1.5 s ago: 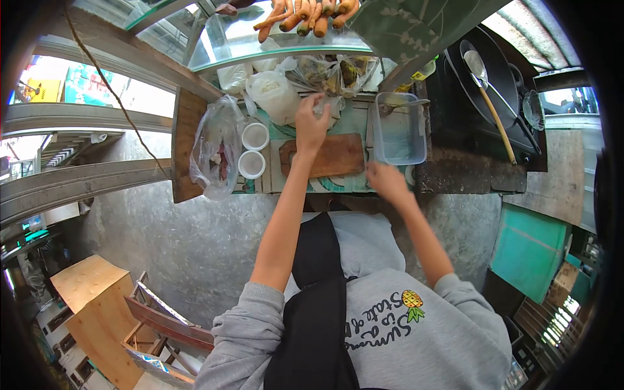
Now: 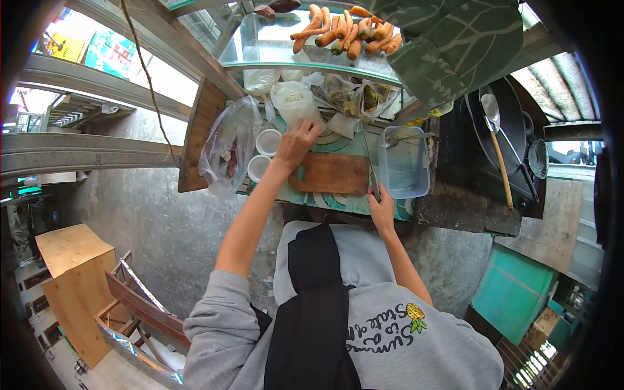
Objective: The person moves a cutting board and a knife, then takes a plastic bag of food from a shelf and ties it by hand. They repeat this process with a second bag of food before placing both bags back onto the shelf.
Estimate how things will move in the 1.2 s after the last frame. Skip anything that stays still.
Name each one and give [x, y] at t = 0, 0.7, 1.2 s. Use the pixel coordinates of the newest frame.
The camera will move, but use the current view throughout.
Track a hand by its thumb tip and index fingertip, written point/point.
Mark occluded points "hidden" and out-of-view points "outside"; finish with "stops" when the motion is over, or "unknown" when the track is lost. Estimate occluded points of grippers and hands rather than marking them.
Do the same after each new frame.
kitchen knife with dark handle: [371, 168] [385, 125] [414, 150]
left hand: [315, 134]/[314, 131] [345, 137]/[340, 124] [336, 130]/[337, 122]
right hand: [371, 195]/[372, 194] [394, 146]/[399, 144] [416, 171]/[420, 172]

